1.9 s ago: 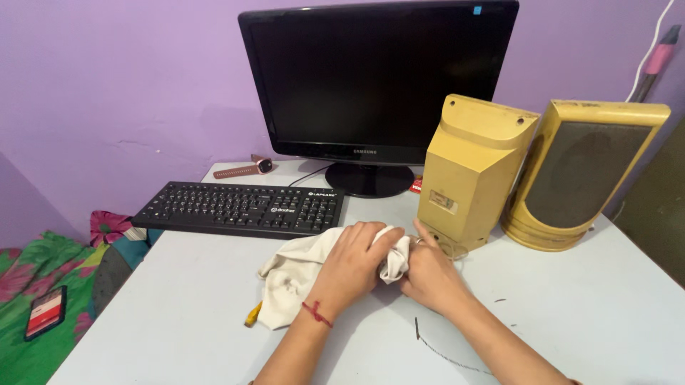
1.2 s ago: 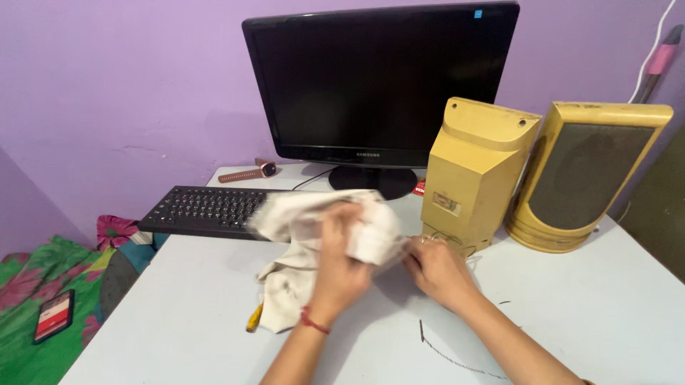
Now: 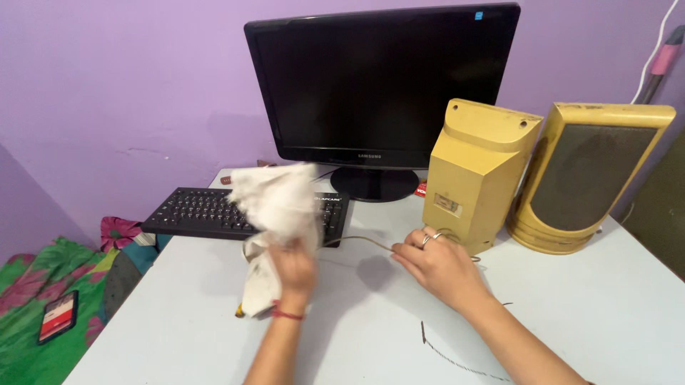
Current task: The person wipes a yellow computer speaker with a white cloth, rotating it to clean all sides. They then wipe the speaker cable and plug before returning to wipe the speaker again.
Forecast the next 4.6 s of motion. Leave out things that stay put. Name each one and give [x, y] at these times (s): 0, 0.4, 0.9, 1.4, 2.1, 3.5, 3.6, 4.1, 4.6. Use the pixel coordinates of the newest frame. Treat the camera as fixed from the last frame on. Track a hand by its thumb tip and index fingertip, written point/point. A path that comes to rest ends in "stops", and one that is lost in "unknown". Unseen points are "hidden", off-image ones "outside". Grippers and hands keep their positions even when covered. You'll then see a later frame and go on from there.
white cloth: [274, 219] [288, 270] [316, 283] [272, 283] [277, 281] [336, 268] [337, 260] [360, 269] [362, 295]
speaker cable with yellow plug: [375, 244] [402, 253] [247, 282] [416, 273] [410, 299] [396, 249] [392, 247] [396, 256] [405, 255]
left hand: [306, 234]/[304, 215] [366, 255]/[361, 223] [401, 277]/[407, 233] [340, 251]/[349, 224] [344, 248]/[356, 216] [355, 225]/[360, 237] [329, 218]/[341, 233] [364, 235]/[360, 223] [375, 244]/[379, 247]
right hand: [398, 259]/[398, 254] [408, 261]/[408, 241] [410, 263]/[405, 249] [421, 240]/[424, 207] [398, 258]/[396, 220] [393, 249]/[401, 246] [393, 245]/[402, 247] [406, 243]/[395, 231] [401, 249]/[403, 242]

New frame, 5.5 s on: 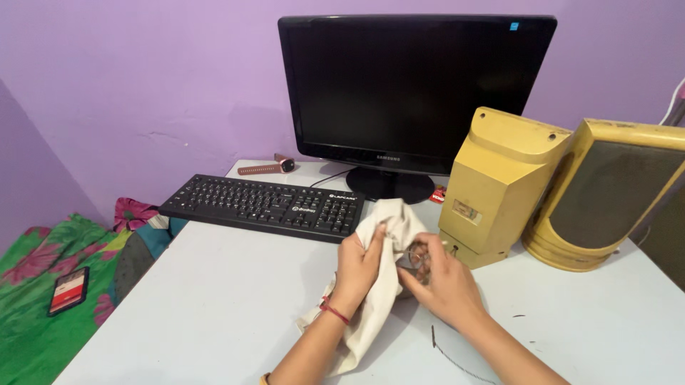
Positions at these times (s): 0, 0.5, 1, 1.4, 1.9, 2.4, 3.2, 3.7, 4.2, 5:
white cloth: [377, 280] [370, 270] [383, 286] [396, 317] [367, 281] [369, 257] [409, 255] [465, 194] [455, 214] [491, 218]
yellow computer speaker: [500, 188] [500, 188] [500, 188] [500, 188] [500, 188] [500, 188] [500, 188] [531, 196] [522, 206] [503, 209]
speaker cable with yellow plug: [415, 259] [424, 260] [420, 260] [471, 244] [406, 270] [438, 258] [556, 233] [532, 248] [562, 286] [553, 272]
left hand: [383, 229]/[389, 240] [357, 215]/[375, 217] [387, 232]/[397, 233] [449, 304]/[450, 278] [376, 227]/[382, 220] [345, 218]/[352, 211] [420, 211]/[416, 184] [527, 134]/[515, 114] [494, 179]/[498, 161] [527, 130]/[503, 127]
right hand: [404, 270]/[417, 247] [423, 244]/[418, 236] [422, 245]/[416, 240] [494, 205]/[480, 207] [391, 288]/[405, 239] [426, 252]/[426, 252] [517, 211]/[555, 202] [499, 220]/[534, 212] [507, 217]/[558, 199] [503, 211]/[513, 190]

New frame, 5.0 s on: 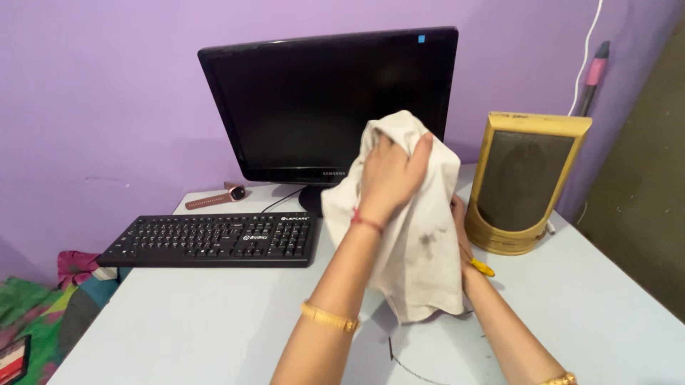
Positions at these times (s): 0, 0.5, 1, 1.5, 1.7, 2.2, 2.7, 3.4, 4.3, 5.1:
white cloth: [412, 225] [358, 290] [365, 286] [355, 233] [333, 233] [324, 279] [351, 274] [376, 225] [379, 242] [387, 244]
yellow computer speaker: [423, 214] [386, 224] [401, 231] [414, 230] [398, 219] [363, 222] [371, 213] [377, 203] [401, 202] [422, 188]
speaker cable with yellow plug: [478, 264] [452, 288] [467, 264] [456, 276] [449, 284] [415, 290] [429, 271] [384, 310] [439, 280] [456, 261]
left hand: [426, 143]/[411, 141] [348, 229]/[349, 213] [348, 227]/[359, 213] [397, 219]/[394, 202] [377, 214]/[374, 199] [346, 275]/[344, 271] [330, 191]/[310, 179] [362, 183]/[355, 150] [370, 195]/[362, 160] [363, 166]/[366, 156]
right hand: [428, 216]/[437, 195] [405, 235]/[423, 219] [429, 227]/[430, 221] [410, 244]/[417, 217] [412, 237]/[410, 213] [365, 262]/[410, 203] [375, 268]/[404, 216] [382, 263]/[401, 212] [384, 262]/[401, 218] [414, 235]/[420, 212]

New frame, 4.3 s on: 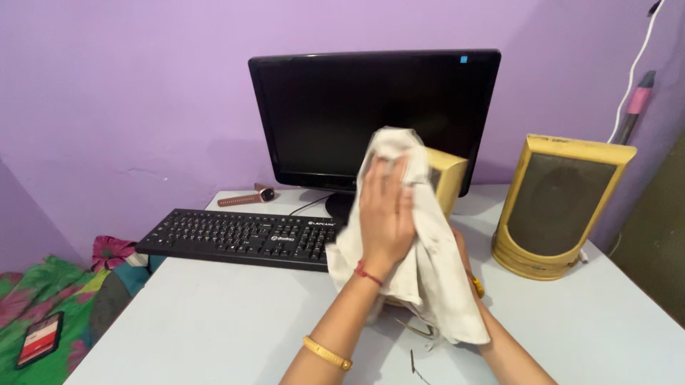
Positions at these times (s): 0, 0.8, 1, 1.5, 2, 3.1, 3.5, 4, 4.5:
white cloth: [417, 241] [426, 243] [418, 290] [411, 297] [402, 293] [368, 234] [425, 286] [367, 305] [406, 328]
yellow computer speaker: [437, 203] [460, 191] [449, 195] [441, 206] [422, 214] [408, 246] [402, 214] [435, 234] [427, 223]
speaker cable with yellow plug: [471, 284] [491, 267] [486, 273] [462, 298] [439, 312] [472, 277] [481, 277] [491, 277] [500, 278]
left hand: [411, 193]/[406, 158] [404, 165]/[406, 155] [399, 221]/[394, 194] [411, 299]/[424, 265] [391, 290]/[406, 267] [344, 153]/[358, 170] [347, 211]/[384, 211] [332, 239]/[359, 239] [380, 253]/[377, 256]
right hand: [415, 262]/[435, 220] [449, 237]/[455, 215] [452, 239]/[463, 215] [459, 238]/[452, 231] [451, 237]/[429, 245] [421, 278]/[437, 212] [447, 264]/[432, 234] [481, 254]/[446, 244] [458, 251]/[473, 213]

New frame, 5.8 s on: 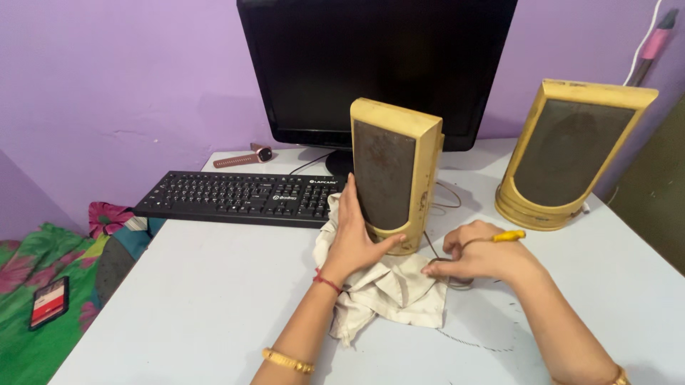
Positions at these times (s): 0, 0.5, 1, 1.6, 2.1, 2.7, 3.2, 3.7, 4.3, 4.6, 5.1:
yellow computer speaker: [394, 179] [388, 182] [408, 179] [469, 119] [505, 151] [532, 147] [498, 157] [460, 171] [462, 174] [461, 172] [495, 162]
speaker cable with yellow plug: [471, 251] [456, 247] [483, 245] [445, 275] [451, 272] [432, 293] [411, 318] [382, 312] [382, 305] [379, 304] [409, 277]
left hand: [407, 238]/[347, 172] [419, 247]/[429, 250] [421, 279]/[419, 261] [431, 246]/[428, 221] [414, 254]/[413, 246] [389, 248]/[386, 238] [398, 257]/[412, 242] [368, 234]/[382, 210] [362, 233]/[380, 206] [357, 233]/[370, 213] [370, 228]/[382, 232]
right hand: [426, 274]/[459, 263] [415, 208]/[425, 188] [396, 209]/[456, 153] [486, 154]/[466, 124] [483, 180]/[530, 155] [508, 178]/[545, 161] [480, 179]/[526, 155] [444, 200]/[492, 169] [452, 197]/[475, 169] [452, 195]/[477, 167] [476, 186]/[531, 162]

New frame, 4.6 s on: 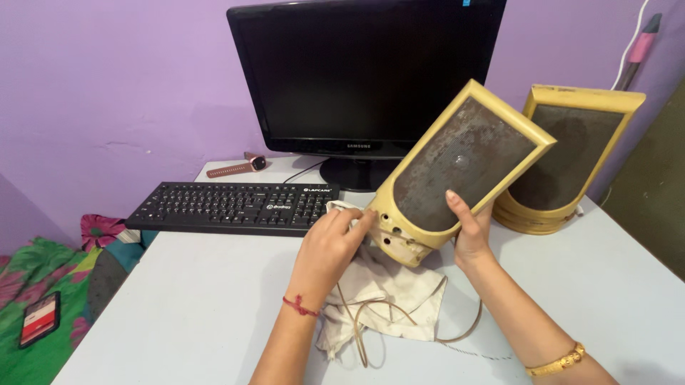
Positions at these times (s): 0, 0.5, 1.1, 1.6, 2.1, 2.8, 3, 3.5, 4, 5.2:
yellow computer speaker: [458, 173] [492, 163] [449, 182] [443, 192] [438, 194] [455, 176] [459, 176] [464, 172] [452, 180] [462, 174]
speaker cable with yellow plug: [380, 308] [409, 280] [383, 302] [408, 319] [409, 321] [436, 277] [427, 255] [386, 249] [371, 244] [422, 211]
left hand: [356, 237]/[369, 216] [369, 231]/[382, 235] [363, 223]/[356, 216] [366, 227]/[356, 221] [377, 241]/[366, 240] [432, 281]/[432, 273] [415, 262]/[415, 258] [354, 221]/[356, 226] [355, 219]/[355, 220] [410, 255]/[414, 256]
right hand: [450, 196]/[474, 168] [474, 187]/[527, 163] [464, 197]/[448, 179] [489, 183]/[442, 174] [490, 183]/[442, 176] [459, 194]/[470, 174] [445, 203]/[475, 171] [450, 207]/[472, 170] [469, 207]/[453, 178] [517, 181]/[463, 162]

